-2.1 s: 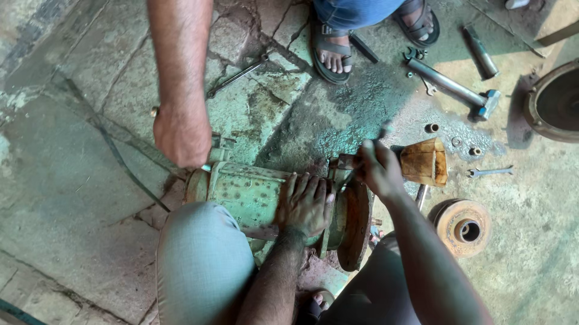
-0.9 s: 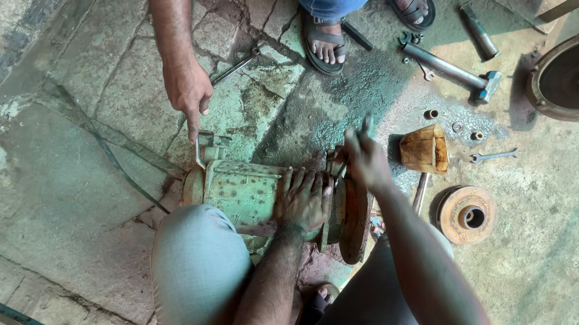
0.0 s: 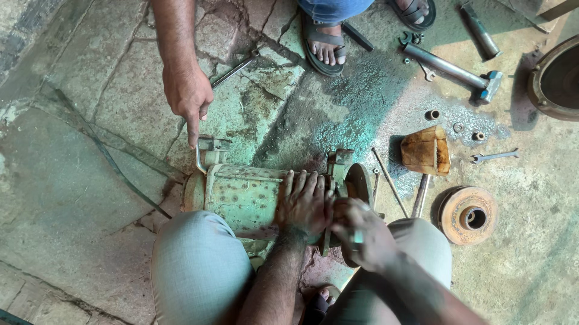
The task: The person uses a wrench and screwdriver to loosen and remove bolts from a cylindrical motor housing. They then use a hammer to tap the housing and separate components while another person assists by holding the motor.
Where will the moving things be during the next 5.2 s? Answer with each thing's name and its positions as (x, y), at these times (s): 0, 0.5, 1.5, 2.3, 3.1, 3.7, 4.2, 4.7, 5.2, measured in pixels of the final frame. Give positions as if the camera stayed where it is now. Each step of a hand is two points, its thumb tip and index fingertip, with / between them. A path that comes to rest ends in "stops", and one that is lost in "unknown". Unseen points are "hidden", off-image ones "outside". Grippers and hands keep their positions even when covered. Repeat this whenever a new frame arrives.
large open-ended steel wrench: (347, 219) (357, 158) (366, 154) (360, 171) (347, 226) (369, 155) (356, 205) (358, 171) (368, 178)
left hand: (330, 193)/(317, 177) (329, 195)/(316, 179) (329, 197)/(315, 176) (329, 197)/(315, 177) (330, 194)/(316, 176) (329, 194)/(316, 177) (330, 192)/(316, 175) (330, 194)/(318, 177) (331, 200)/(318, 210)
right hand: (346, 211)/(343, 205) (356, 150)/(348, 167) (366, 141)/(356, 161) (350, 166)/(345, 170) (342, 218)/(337, 198) (368, 142)/(362, 152) (347, 196)/(343, 189) (344, 170)/(346, 168) (345, 192)/(345, 181)

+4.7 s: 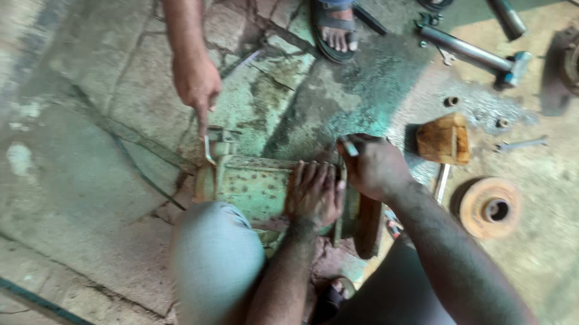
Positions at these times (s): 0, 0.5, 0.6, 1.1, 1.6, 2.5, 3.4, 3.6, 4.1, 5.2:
large open-ended steel wrench: (371, 160) (382, 168) (380, 165) (379, 163) (377, 161) (363, 217) (370, 215) (393, 149) (364, 205) (407, 160)
left hand: (342, 184)/(329, 167) (343, 190)/(330, 200) (343, 192)/(331, 198) (342, 183)/(329, 166) stops
right hand: (356, 159)/(358, 157) (358, 182)/(357, 170) (358, 180)/(355, 168) (352, 177)/(344, 165) (360, 165)/(358, 159) (362, 208)/(356, 211) (353, 213)/(356, 203) (391, 142)/(378, 152) (352, 194)/(355, 183) (399, 155)/(386, 167)

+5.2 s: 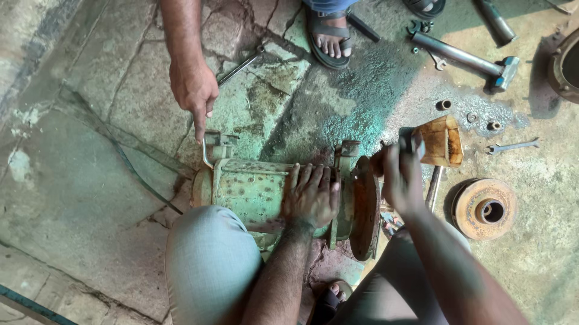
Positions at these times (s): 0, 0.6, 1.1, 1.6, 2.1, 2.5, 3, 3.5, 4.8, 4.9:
large open-ended steel wrench: (398, 158) (371, 214) (364, 192) (376, 141) (398, 161) (354, 212) (377, 147) (391, 175) (366, 188) (349, 225)
right hand: (390, 153)/(378, 166) (364, 206)/(358, 192) (361, 177)/(353, 177) (379, 124)/(366, 149) (386, 158)/(373, 167) (352, 201)/(349, 200) (378, 131)/(365, 155) (380, 172)/(373, 174) (359, 178)/(353, 183) (348, 221)/(345, 215)

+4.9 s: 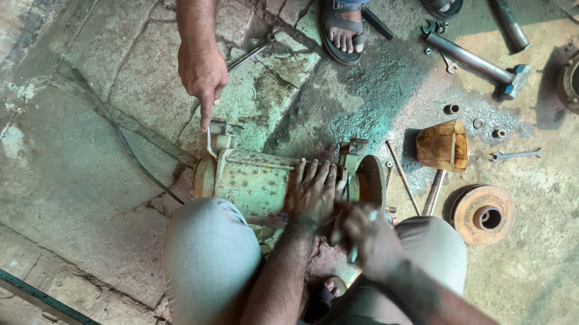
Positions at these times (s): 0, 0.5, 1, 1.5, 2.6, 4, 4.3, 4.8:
large open-ended steel wrench: (352, 226) (387, 148) (382, 231) (386, 153) (362, 222) (364, 213) (410, 180) (360, 234)
right hand: (352, 222)/(349, 215) (400, 125)/(382, 148) (367, 218)/(364, 218) (394, 126)/(378, 159) (360, 217)/(359, 215) (360, 206)/(354, 203) (398, 175)/(387, 190) (352, 235)/(354, 230)

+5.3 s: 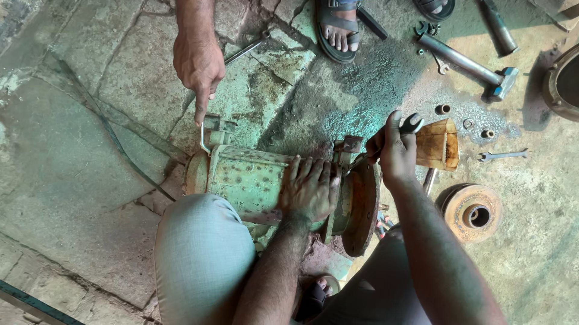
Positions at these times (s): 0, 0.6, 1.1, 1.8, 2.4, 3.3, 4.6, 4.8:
large open-ended steel wrench: (387, 141) (383, 182) (383, 160) (397, 145) (398, 209) (403, 166) (389, 233) (401, 145)
right hand: (397, 115)/(386, 144) (370, 166)/(367, 182) (383, 143)/(375, 167) (410, 119)/(392, 145) (374, 196)/(364, 201) (387, 158)/(383, 154) (372, 218)/(373, 228) (412, 125)/(395, 151)

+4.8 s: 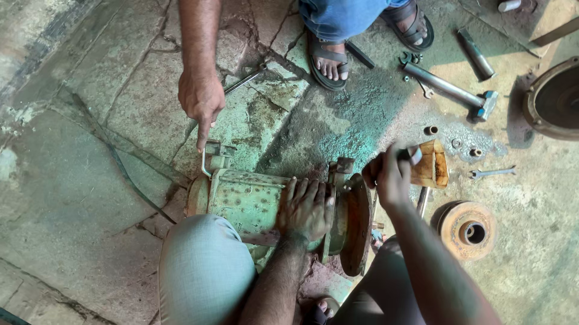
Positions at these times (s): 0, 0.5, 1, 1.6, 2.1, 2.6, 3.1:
large open-ended steel wrench: (391, 166) (354, 229) (378, 159) (360, 240) (350, 231) (378, 161) (405, 210)
right hand: (399, 147)/(385, 171) (344, 228)/(343, 224) (387, 136)/(377, 167) (352, 242)/(350, 242) (345, 217)/(344, 223) (386, 136)/(375, 167) (391, 225)/(385, 219)

